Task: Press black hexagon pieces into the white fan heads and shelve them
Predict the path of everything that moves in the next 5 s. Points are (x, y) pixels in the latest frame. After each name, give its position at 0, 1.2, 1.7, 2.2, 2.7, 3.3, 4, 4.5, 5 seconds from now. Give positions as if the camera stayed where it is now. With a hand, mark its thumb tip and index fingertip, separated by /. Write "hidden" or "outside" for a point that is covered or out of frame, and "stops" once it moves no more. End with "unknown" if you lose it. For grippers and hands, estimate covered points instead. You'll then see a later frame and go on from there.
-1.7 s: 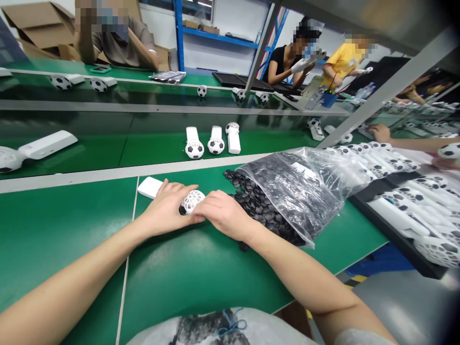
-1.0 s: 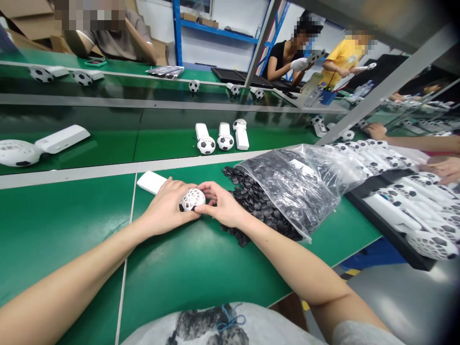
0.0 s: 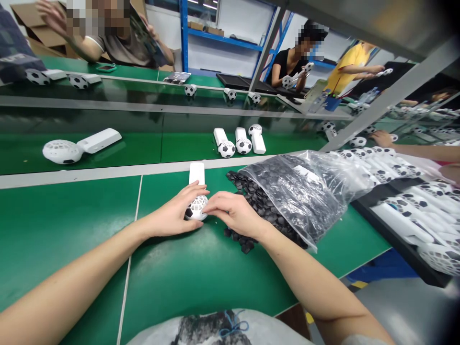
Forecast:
white soccer-ball handheld fan: (197, 193) (198, 191) (205, 198) (204, 197) (203, 198) (195, 190) (156, 145) stops
white soccer-ball handheld fan: (80, 147) (80, 147) (80, 147) (80, 147) (80, 147) (80, 147) (177, 140) (196, 167) (218, 199)
left hand: (201, 222)/(210, 194) (193, 217)/(203, 193) (188, 216)/(205, 197) (202, 214)/(201, 195) (198, 212)/(202, 196) (183, 203)/(185, 187) (175, 160)/(177, 148) unknown
right hand: (209, 211)/(203, 215) (224, 203)/(222, 203) (214, 205)/(209, 202) (203, 209)/(200, 210) (198, 209)/(202, 209) (220, 192)/(224, 194) (237, 195)/(236, 193) (235, 192)/(230, 191) (232, 186)/(226, 185)

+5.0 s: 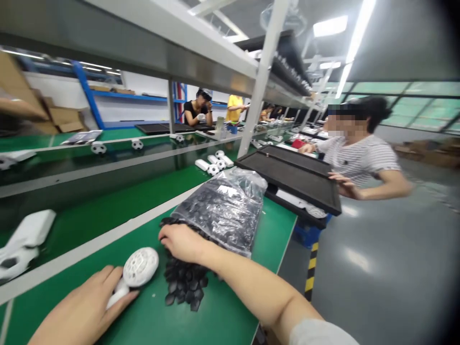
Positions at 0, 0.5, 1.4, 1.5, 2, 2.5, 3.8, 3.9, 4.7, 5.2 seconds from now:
white soccer-ball handheld fan: (134, 274) (96, 293) (78, 308) (76, 310) (74, 308) (69, 311) (73, 300) (73, 301) (73, 297) (55, 306)
left hand: (132, 290)/(125, 286) (131, 288)/(128, 248) (110, 295)/(122, 256) (107, 298)/(123, 256) (104, 298)/(134, 255) (111, 304)/(132, 257) (135, 299)/(135, 260) (136, 296)/(136, 261) (120, 312)/(139, 269) (130, 282)/(131, 269)
right hand: (164, 239)/(158, 241) (134, 287)/(135, 286) (174, 245)/(174, 247) (170, 253)/(170, 252) (152, 261)/(149, 266) (147, 272)/(140, 275) (170, 265)/(169, 262) (168, 269)/(166, 269) (140, 276)/(136, 276) (141, 260)/(127, 259)

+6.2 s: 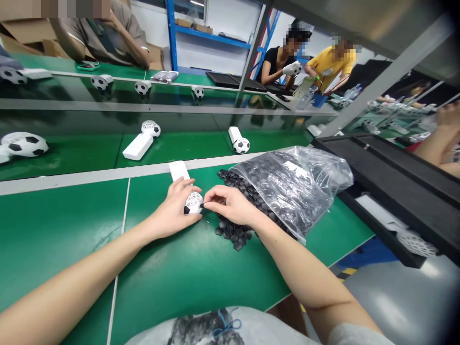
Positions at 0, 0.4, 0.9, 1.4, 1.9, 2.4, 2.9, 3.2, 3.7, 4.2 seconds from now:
white soccer-ball handheld fan: (187, 190) (192, 189) (192, 189) (194, 188) (199, 195) (201, 196) (202, 197) (199, 197) (174, 147) (187, 147)
left hand: (200, 214)/(201, 194) (200, 212)/(204, 198) (203, 215)/(203, 198) (195, 213)/(199, 192) (186, 214)/(200, 197) (188, 212)/(198, 199) (195, 210)/(197, 198) (190, 210)/(196, 197) (170, 157)/(164, 144) (85, 131)/(74, 119)
right hand: (206, 204)/(205, 205) (199, 207)/(204, 207) (214, 207)/(218, 200) (227, 205)/(224, 202) (210, 200)/(203, 199) (204, 205)/(201, 205) (193, 207)/(199, 204) (191, 204)/(200, 200) (232, 198)/(226, 198) (232, 196)/(231, 200)

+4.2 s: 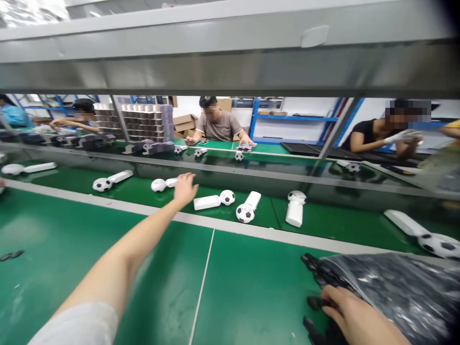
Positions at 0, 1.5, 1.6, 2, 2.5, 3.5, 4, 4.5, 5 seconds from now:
white soccer-ball handheld fan: (165, 184) hidden (269, 281) (266, 286) (269, 289) (267, 273) (263, 270) (267, 274) (278, 271)
right hand: (327, 305)/(324, 312) (308, 284)/(303, 280) (311, 285)/(306, 285) (283, 307)/(284, 306) (277, 304)/(278, 272) (312, 296)/(303, 292) (283, 303)/(288, 306) (295, 282)/(297, 275) (308, 279)/(297, 272)

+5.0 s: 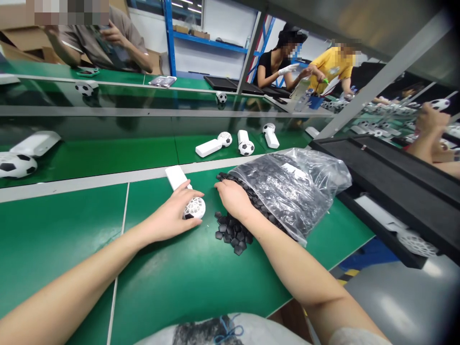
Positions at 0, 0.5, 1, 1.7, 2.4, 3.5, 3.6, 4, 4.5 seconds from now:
white soccer-ball handheld fan: (186, 194) (190, 193) (190, 193) (190, 194) (192, 193) (199, 197) stops
left hand: (199, 221)/(203, 198) (191, 221)/(205, 200) (192, 221)/(204, 200) (197, 223)/(204, 200) (200, 218)/(203, 200) (189, 219)/(199, 197) (189, 220)/(199, 197) (192, 218)/(200, 198) (198, 216)/(200, 197)
right hand: (219, 189)/(213, 189) (209, 202)/(204, 197) (211, 196)/(208, 196) (202, 214)/(200, 214) (202, 215)/(209, 211) (206, 207)/(204, 204) (204, 208)/(201, 206) (204, 210)/(201, 211) (204, 212)/(198, 211)

